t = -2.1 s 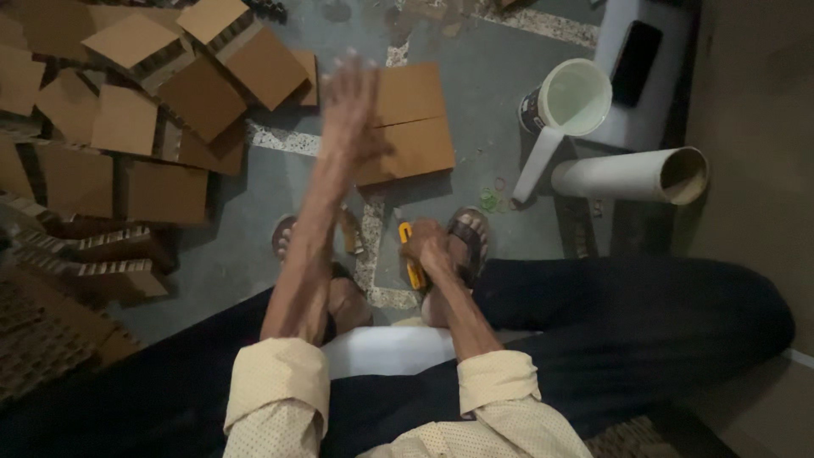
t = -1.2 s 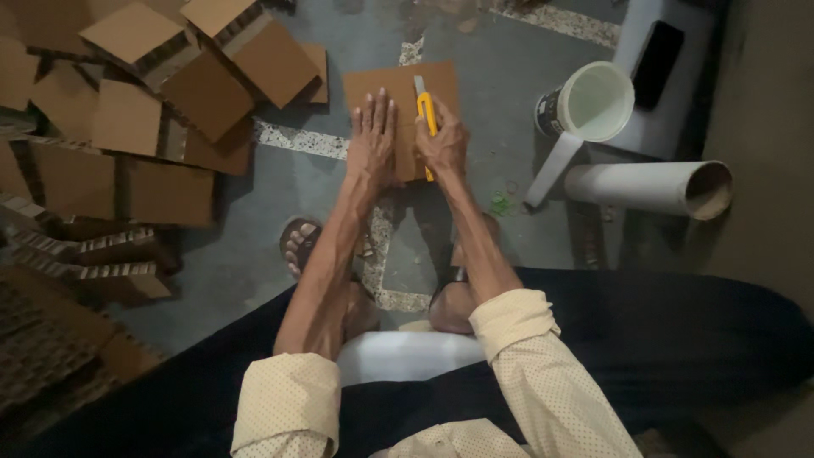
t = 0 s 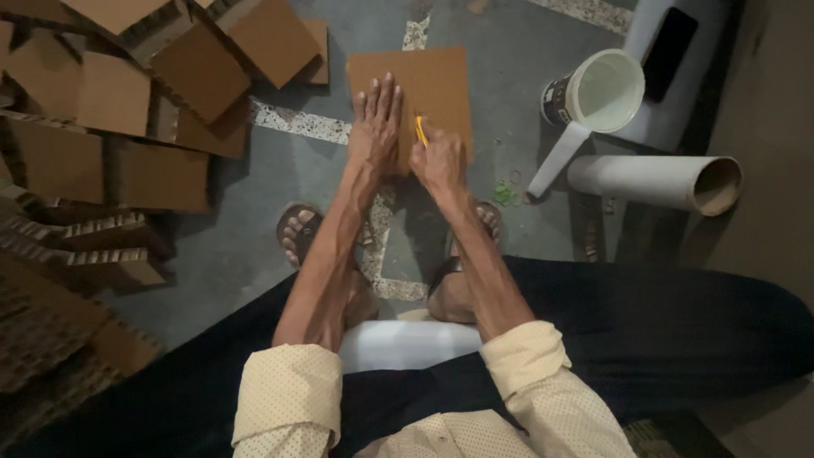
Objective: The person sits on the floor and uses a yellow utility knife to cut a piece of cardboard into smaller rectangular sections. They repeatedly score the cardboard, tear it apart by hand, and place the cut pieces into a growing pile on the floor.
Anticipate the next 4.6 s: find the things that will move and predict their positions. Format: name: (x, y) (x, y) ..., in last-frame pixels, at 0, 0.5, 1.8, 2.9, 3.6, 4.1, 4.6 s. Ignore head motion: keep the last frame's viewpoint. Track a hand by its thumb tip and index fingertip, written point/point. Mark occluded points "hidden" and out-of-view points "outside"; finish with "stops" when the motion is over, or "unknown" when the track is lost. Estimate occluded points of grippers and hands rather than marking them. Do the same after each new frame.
yellow utility knife: (421, 134) (423, 168) (468, 162) (463, 151) (416, 85) (419, 122) (428, 197)
left hand: (391, 126)/(393, 81) (396, 154)/(392, 88) (402, 179)/(396, 90) (401, 178)/(396, 91) (400, 168)/(396, 94) (392, 137)/(396, 87) (398, 162)/(398, 116)
right hand: (419, 142)/(420, 132) (422, 173)/(424, 150) (451, 161)/(474, 150) (452, 151)/(474, 130) (414, 93)/(420, 74) (420, 133)/(430, 127) (428, 203)/(432, 183)

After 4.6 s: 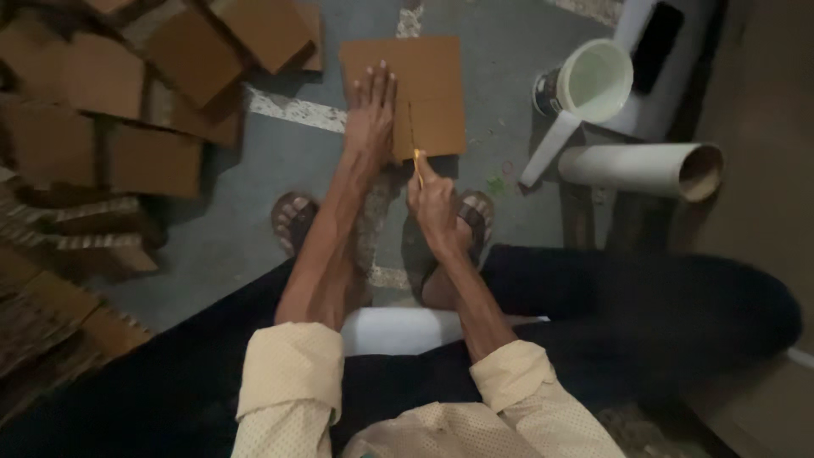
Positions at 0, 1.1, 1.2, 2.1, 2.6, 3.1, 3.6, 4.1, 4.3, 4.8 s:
yellow utility knife: (418, 169) (454, 414) (451, 409) (419, 162) (426, 156) (421, 170) (424, 88) (420, 65) stops
left hand: (388, 135)/(388, 87) (433, 369)/(436, 329) (430, 383)/(431, 333) (388, 104)/(389, 59) (382, 111)/(383, 56) (386, 111)/(391, 61) (388, 124)/(403, 60) (393, 149)/(403, 63) (394, 146)/(403, 61) (393, 154)/(402, 64)
right hand: (418, 175)/(422, 155) (449, 399)/(449, 403) (447, 398)/(447, 400) (413, 171)/(421, 146) (426, 167)/(429, 143) (418, 181)/(424, 155) (420, 89)/(432, 61) (416, 67)/(425, 40) stops

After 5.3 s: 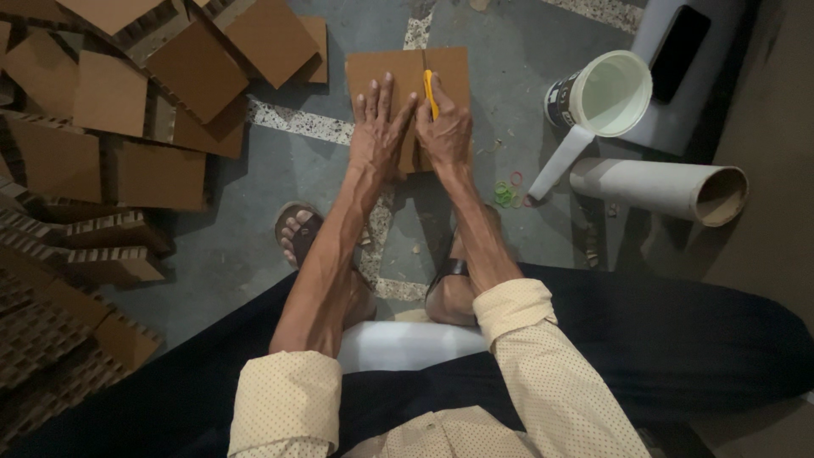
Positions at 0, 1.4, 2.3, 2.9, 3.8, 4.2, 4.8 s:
yellow utility knife: (430, 95) (432, 110) (439, 165) (440, 192) (451, 222) (474, 176) (473, 180)
left hand: (400, 179)/(413, 93) (405, 157)/(408, 86) (403, 176)/(405, 92) (403, 165)/(404, 93) (401, 129)/(415, 78) (406, 180)/(406, 93) (403, 180)/(408, 90)
right hand: (427, 102)/(436, 74) (433, 115)/(436, 92) (439, 169)/(441, 146) (439, 200)/(445, 174) (446, 223)/(456, 201) (458, 161)/(469, 168) (456, 167)/(466, 170)

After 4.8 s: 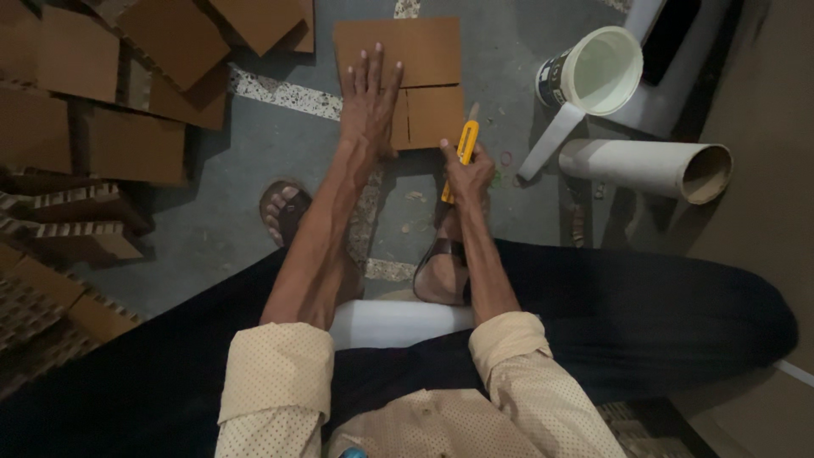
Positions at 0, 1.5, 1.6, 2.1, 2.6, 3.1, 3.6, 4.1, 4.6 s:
yellow utility knife: (462, 155) (429, 127) (428, 128) (426, 132) (426, 133) (425, 130) (427, 139) (424, 182) (430, 94)
left hand: (391, 155)/(396, 60) (396, 149)/(395, 60) (395, 150)/(394, 60) (393, 150)/(395, 60) (396, 153)/(396, 60) (389, 137)/(396, 59) (393, 149)/(392, 59) (384, 106)/(391, 61) (393, 141)/(389, 68)
right hand: (445, 142)/(455, 145) (426, 132)/(436, 106) (425, 132)/(434, 107) (424, 134)/(433, 108) (425, 139)/(435, 112) (424, 133)/(434, 108) (425, 145)/(429, 125) (418, 194)/(427, 169) (422, 103)/(435, 72)

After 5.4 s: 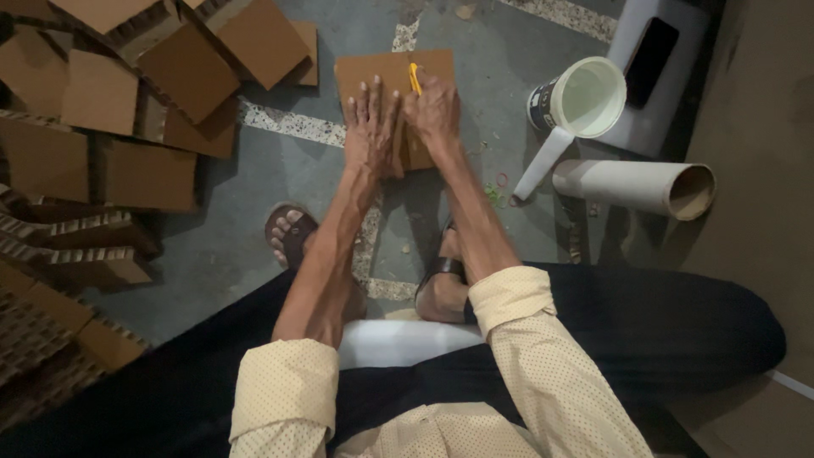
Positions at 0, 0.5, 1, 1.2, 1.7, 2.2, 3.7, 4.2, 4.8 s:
yellow utility knife: (416, 81) (446, 176) (431, 157) (434, 158) (501, 208) (501, 208) (501, 208) (501, 208) (463, 104)
brown honeycomb cardboard rectangle: (394, 79) (394, 79) (404, 83) (409, 88) (457, 118) (485, 136) (87, 137) stops
brown honeycomb cardboard rectangle: (403, 142) (403, 142) (403, 142) (403, 142) (403, 142) (403, 142) (403, 142) (408, 135) (347, 94)
left hand: (395, 174)/(394, 92) (395, 165)/(394, 90) (404, 124)/(383, 47) (398, 103)/(386, 46) (429, 95)/(417, 76) (460, 89)/(445, 79) (245, 110)/(194, 125) (391, 170)/(389, 110) (323, 135)/(298, 72)
right hand: (415, 93)/(418, 79) (438, 170)/(448, 165) (430, 145)/(429, 153) (425, 146)/(429, 158) (507, 97)/(504, 84) (501, 105)/(512, 92) (464, 134)/(471, 143) (452, 98)/(460, 123) (435, 138)/(447, 133)

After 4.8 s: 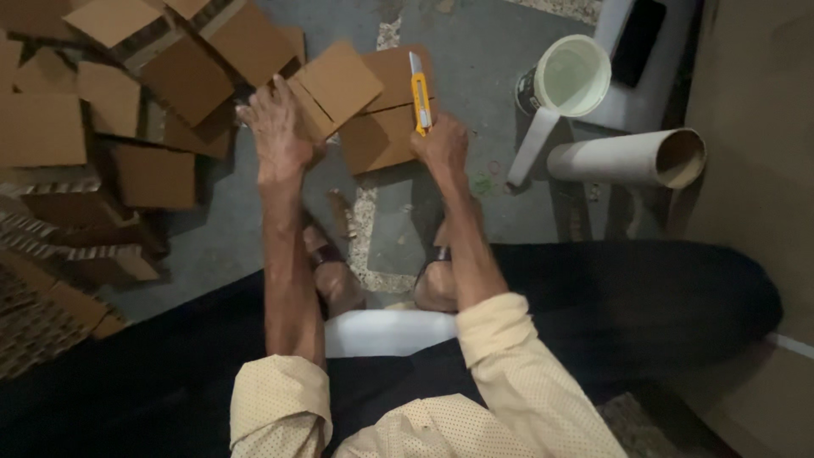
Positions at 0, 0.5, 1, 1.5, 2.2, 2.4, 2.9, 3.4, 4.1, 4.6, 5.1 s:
yellow utility knife: (420, 98) (408, 121) (408, 121) (408, 121) (408, 121) (408, 121) (408, 121) (385, 119) (386, 75) (398, 82) (395, 76)
brown honeycomb cardboard rectangle: (323, 98) (398, 95) (396, 122) (392, 132) (373, 120) (327, 131) (40, 83) (39, 159) (49, 184) stops
brown honeycomb cardboard rectangle: (392, 79) (392, 79) (392, 79) (392, 79) (392, 79) (392, 79) (392, 79) (392, 79) (350, 81) stops
brown honeycomb cardboard rectangle: (384, 137) (384, 137) (384, 137) (384, 137) (384, 137) (384, 137) (384, 137) (384, 137) (364, 137) stops
left hand: (304, 141)/(274, 80) (386, 154)/(355, 68) (395, 121)/(386, 101) (400, 99)/(381, 103) (381, 109)/(365, 74) (335, 125)/(323, 81) (76, 101)/(49, 86) (147, 132)/(58, 148) (385, 176)/(354, 95) (355, 129)/(317, 101) (357, 129)/(322, 96)
right hand: (417, 136)/(429, 130) (491, 64)/(447, 49) (456, 84)/(428, 85) (403, 117)/(399, 82) (490, 69)/(484, 85) (447, 129)/(465, 129) (410, 111)/(425, 97) (410, 142)/(421, 122) (418, 95)/(437, 80) (422, 107)/(435, 96) (420, 109)/(434, 90)

